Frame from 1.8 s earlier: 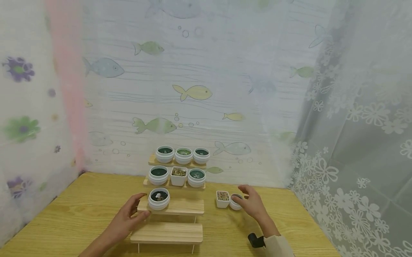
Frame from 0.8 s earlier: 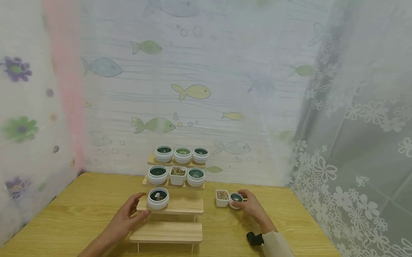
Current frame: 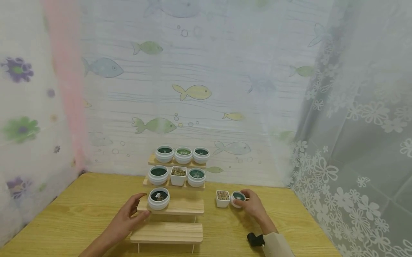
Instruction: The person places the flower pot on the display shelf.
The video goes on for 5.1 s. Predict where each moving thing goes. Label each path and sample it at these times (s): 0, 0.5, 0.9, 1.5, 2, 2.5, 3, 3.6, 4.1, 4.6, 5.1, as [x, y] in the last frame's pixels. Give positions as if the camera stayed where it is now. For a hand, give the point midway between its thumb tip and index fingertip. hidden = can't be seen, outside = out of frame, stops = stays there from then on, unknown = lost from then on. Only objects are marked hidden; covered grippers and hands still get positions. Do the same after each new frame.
round white pot with teal inside: [239, 199] [240, 195] [238, 191] [231, 189] [223, 190] [214, 194] [204, 197] [187, 198] [181, 199] stops
right hand: [235, 196] [237, 192] [234, 187] [227, 186] [219, 188] [210, 191] [200, 195] [183, 197] [177, 198] stops

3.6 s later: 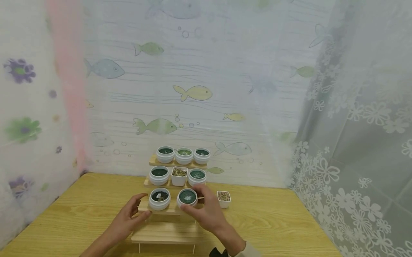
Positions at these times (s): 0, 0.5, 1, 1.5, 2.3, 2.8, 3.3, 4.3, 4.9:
right hand: [183, 197] [178, 198] [177, 198] [177, 198] [180, 199] [194, 193] [211, 187] [222, 188] [221, 193]

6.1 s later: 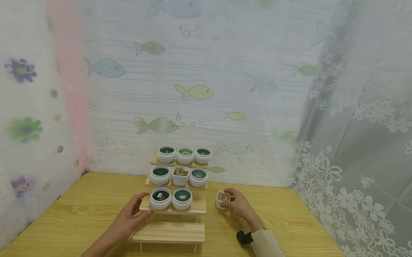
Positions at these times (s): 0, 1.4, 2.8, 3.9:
square white pot with pebbles: [223, 200] [220, 192] [204, 198] [201, 199]
right hand: [220, 197] [217, 190] [200, 196] [199, 195]

